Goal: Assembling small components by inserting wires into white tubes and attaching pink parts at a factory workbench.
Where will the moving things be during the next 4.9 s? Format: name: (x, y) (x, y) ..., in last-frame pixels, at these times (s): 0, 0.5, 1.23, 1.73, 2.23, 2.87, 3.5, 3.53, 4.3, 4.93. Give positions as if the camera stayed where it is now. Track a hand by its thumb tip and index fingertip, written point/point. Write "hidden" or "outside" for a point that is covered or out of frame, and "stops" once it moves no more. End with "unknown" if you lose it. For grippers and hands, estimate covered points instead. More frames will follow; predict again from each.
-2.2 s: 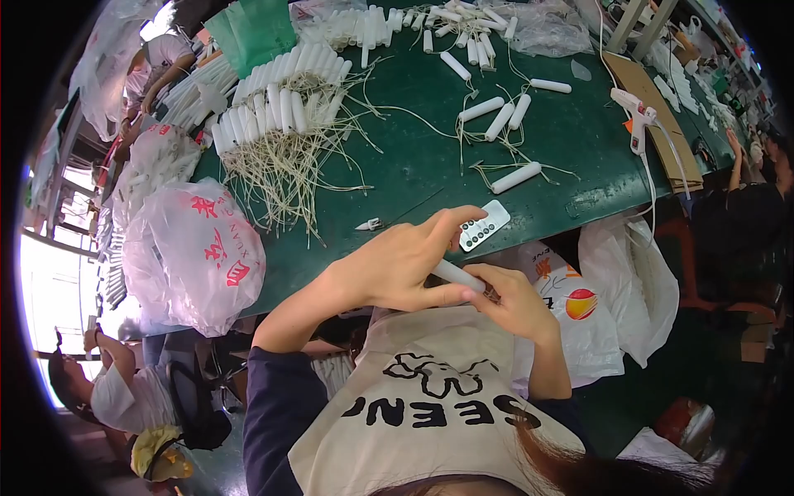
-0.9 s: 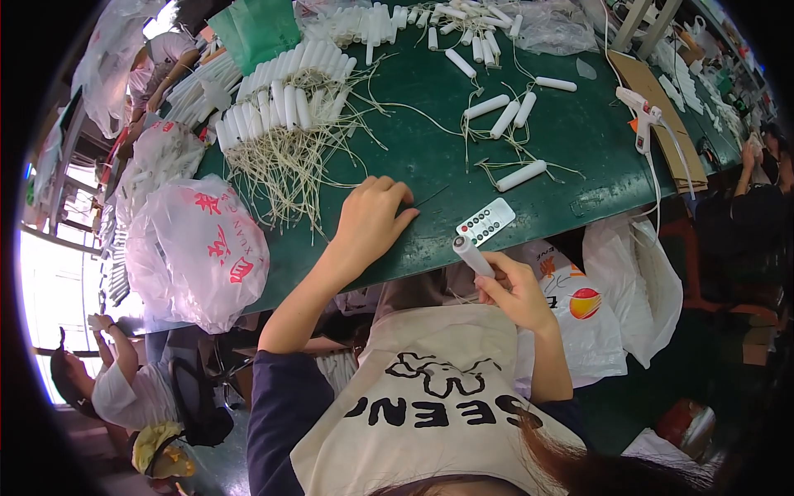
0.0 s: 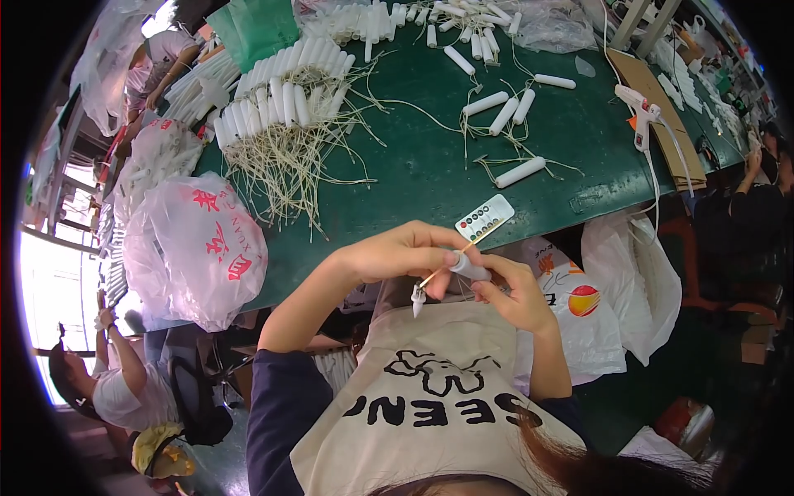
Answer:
white candle tube with wire: (469, 267) (443, 283) (440, 274) (439, 271) (438, 271) (437, 260) (489, 247) (487, 246) (471, 240) (284, 143)
small remote control: (484, 219) (482, 222) (491, 228) (514, 255) (493, 219) (474, 210) stops
thin brass rod with white tip: (447, 264) (429, 277) (428, 268) (427, 265) (427, 264) (418, 253) (407, 238) (406, 237) (395, 222) (395, 222)
yellow battery: hidden hidden hidden hidden hidden hidden hidden hidden (436, 236) (285, 139)
left hand: (457, 259)/(470, 264) (427, 286)/(439, 291) (423, 279)/(435, 284) (426, 271)/(439, 278) (424, 275)/(433, 281) (423, 258)/(435, 266) (435, 197)/(429, 184) (440, 196)/(438, 193) (444, 212)/(443, 244) (318, 131)/(314, 154)
right hand: (475, 286)/(469, 263) (484, 238)/(480, 210) (481, 240)/(494, 213) (510, 247)/(508, 249) (492, 211)/(491, 217) (463, 239)/(465, 215) (497, 254)/(499, 235) (497, 253)/(497, 235) (490, 250)/(487, 230) (486, 237)/(492, 212)

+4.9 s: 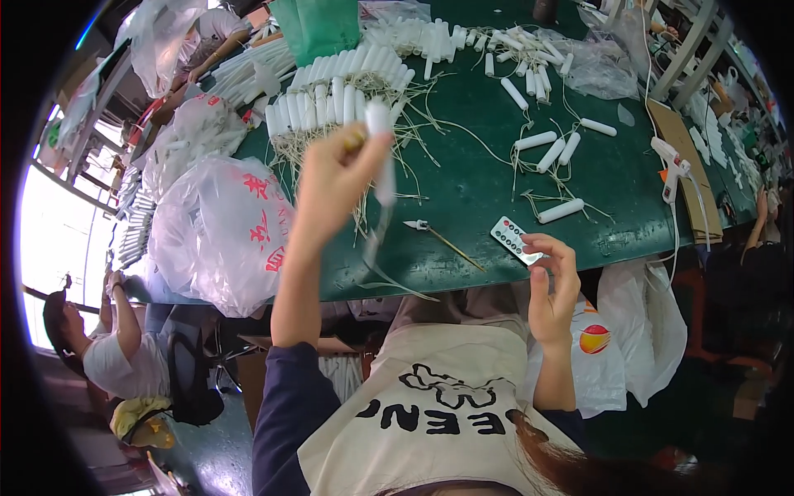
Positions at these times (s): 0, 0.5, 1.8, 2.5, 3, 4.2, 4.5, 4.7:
white candle tube with wire: (382, 151) (290, 114) (274, 120) stops
white candle tube with wire: (561, 211) (561, 211) (561, 211) (585, 132) (651, 317) (543, 282) stops
yellow battery: (351, 143) hidden (443, 111) (540, 138) (569, 249) (536, 270) (528, 275) (531, 262)
left hand: (387, 142)/(376, 163) (309, 97)/(288, 106) (456, 119)/(442, 113) (575, 154)/(562, 152) (589, 272)/(597, 235) (527, 260)/(568, 241) (543, 249)/(576, 217) (541, 236)/(571, 202)
right hand: (529, 267)/(536, 244) (535, 259)/(532, 252) (529, 257)/(530, 250) (582, 261)/(582, 257) (633, 324)/(638, 289) (523, 289)/(541, 270) (518, 288)/(535, 269) (515, 290)/(532, 268)

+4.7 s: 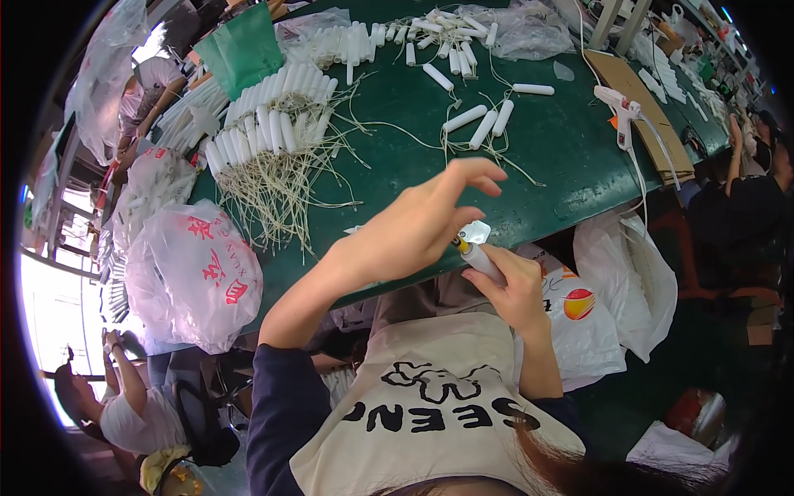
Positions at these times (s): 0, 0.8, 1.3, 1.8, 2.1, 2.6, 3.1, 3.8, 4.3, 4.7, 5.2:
white candle tube with wire: (483, 262) (484, 260) (471, 264) (460, 276) (441, 290) (433, 301) (433, 298) (439, 305) (442, 312) (432, 266) (478, 236)
small remote control: (471, 229) (471, 229) (471, 229) (471, 229) (459, 224) (459, 229) (513, 244) (517, 234) (481, 203) stops
thin brass rod with white tip: (388, 246) (404, 250) (415, 268) (437, 271) (416, 291) (412, 305) (415, 300) (420, 307) (420, 317) (395, 273) (411, 213)
left hand: (470, 216)/(493, 173) (402, 250)/(403, 235) (446, 243)/(441, 245) (449, 271)/(462, 278) (430, 292)/(442, 294) (428, 305)/(443, 307) (425, 303)/(439, 304) (431, 313)/(441, 315) (433, 324)/(444, 325) (415, 266)/(428, 270) (419, 211)/(420, 195)
right hand: (465, 275)/(478, 249) (467, 271)/(478, 249) (454, 278)/(464, 254) (448, 292)/(454, 266) (464, 236)/(478, 216) (454, 237)/(467, 214) (511, 232)/(503, 236) (516, 224)/(517, 244) (478, 196)/(493, 195) (444, 280)/(439, 248) (476, 251)/(481, 228)

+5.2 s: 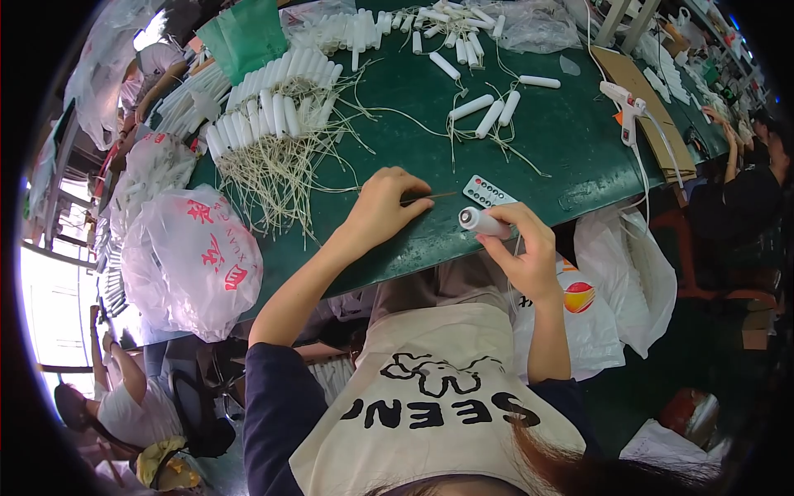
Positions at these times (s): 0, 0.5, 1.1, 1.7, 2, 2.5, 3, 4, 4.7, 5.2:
white candle tube with wire: (485, 223) (463, 230) (472, 214) (289, 139) (212, 136) (207, 145) (206, 177) stops
white candle tube with wire: (489, 119) (489, 119) (489, 119) (489, 119) (489, 119) (489, 119) (489, 119) (571, 122) (484, 309) (463, 264)
thin brass rod with white tip: (418, 198) (380, 197) stops
yellow battery: (466, 217) (451, 215) (434, 213) (273, 137) hidden hidden hidden hidden (415, 183) (437, 241)
left hand: (425, 198)/(426, 181) (452, 188)/(467, 229) (432, 198)/(439, 220) (297, 124)/(287, 145) (233, 109)/(213, 125) (228, 117)/(205, 127) (285, 80)/(267, 84) (369, 140)/(370, 126) (425, 190)/(427, 170) (431, 218)/(443, 202)
right hand: (483, 238)/(489, 215) (489, 234)/(474, 218) (489, 225)/(485, 207) (468, 219)/(481, 194) (469, 225)/(470, 205) (473, 227)/(477, 219) (510, 146)/(502, 132) (589, 93)/(582, 92) (479, 298)/(450, 288) (458, 285)/(457, 263)

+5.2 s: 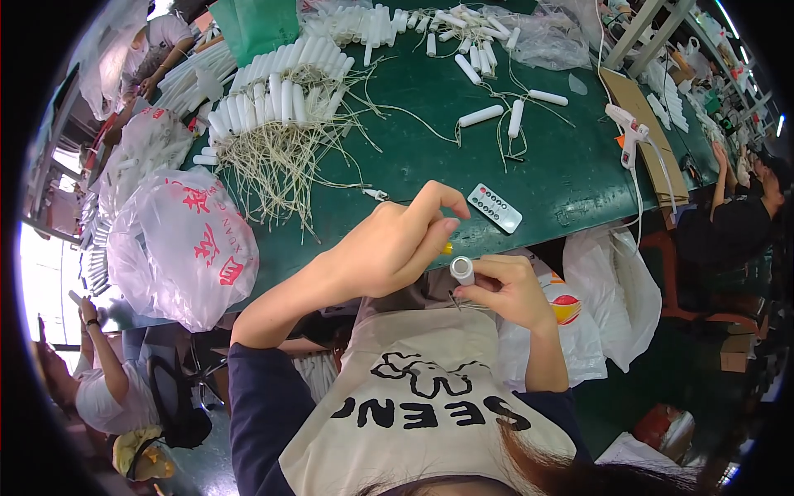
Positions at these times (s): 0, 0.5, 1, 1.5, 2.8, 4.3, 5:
white candle tube with wire: (464, 272) (455, 261) (463, 266) (461, 259) (478, 252) (454, 289) (452, 288)
small remote control: (495, 208) (495, 208) (495, 208) (495, 208) (495, 208) (495, 208) (517, 221)
thin brass rod with white tip: (391, 200) (391, 200) (391, 200) hidden (455, 200) (444, 288) (444, 286)
yellow battery: (447, 248) (445, 241) (444, 235) (435, 221) hidden hidden hidden
left hand: (443, 225)/(455, 209) (445, 225)/(456, 208) (457, 249)/(451, 226) (433, 203)/(461, 181) (448, 203)/(444, 211) (447, 289)/(460, 293) (444, 288)/(459, 291)
right hand: (458, 293)/(458, 270) (456, 290)/(463, 268) (453, 284)/(462, 266) (457, 284)/(468, 264) (469, 274)/(482, 256) (484, 213)/(498, 200) (520, 197)/(512, 217)

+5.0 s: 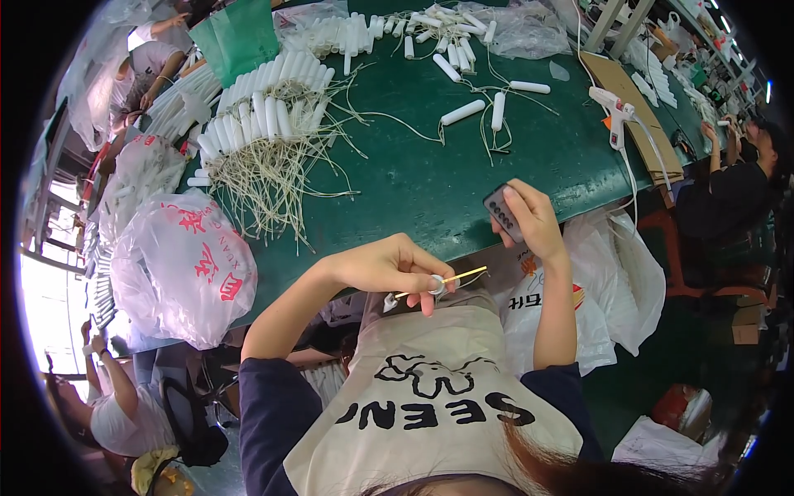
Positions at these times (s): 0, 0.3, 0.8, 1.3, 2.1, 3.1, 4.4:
white candle tube with wire: (443, 285) (443, 283) (450, 265) (507, 230) (488, 247) (462, 246) (210, 137)
small remote control: (506, 213) (496, 182) (504, 196) stops
thin brass rod with white tip: (437, 284) (433, 284) (430, 265) (438, 200) (416, 199) stops
left hand: (437, 286)/(453, 288) (436, 284)/(452, 288) (444, 262)/(461, 268) (437, 202)/(437, 197) (474, 212)/(469, 248) (451, 265)/(455, 241) (216, 128)/(199, 135)
right hand: (507, 189)/(501, 209) (498, 173)/(507, 177) (467, 268)/(460, 239) (504, 243)/(503, 226) (500, 249)/(493, 232) (444, 264)/(465, 220) (476, 258)/(478, 249)

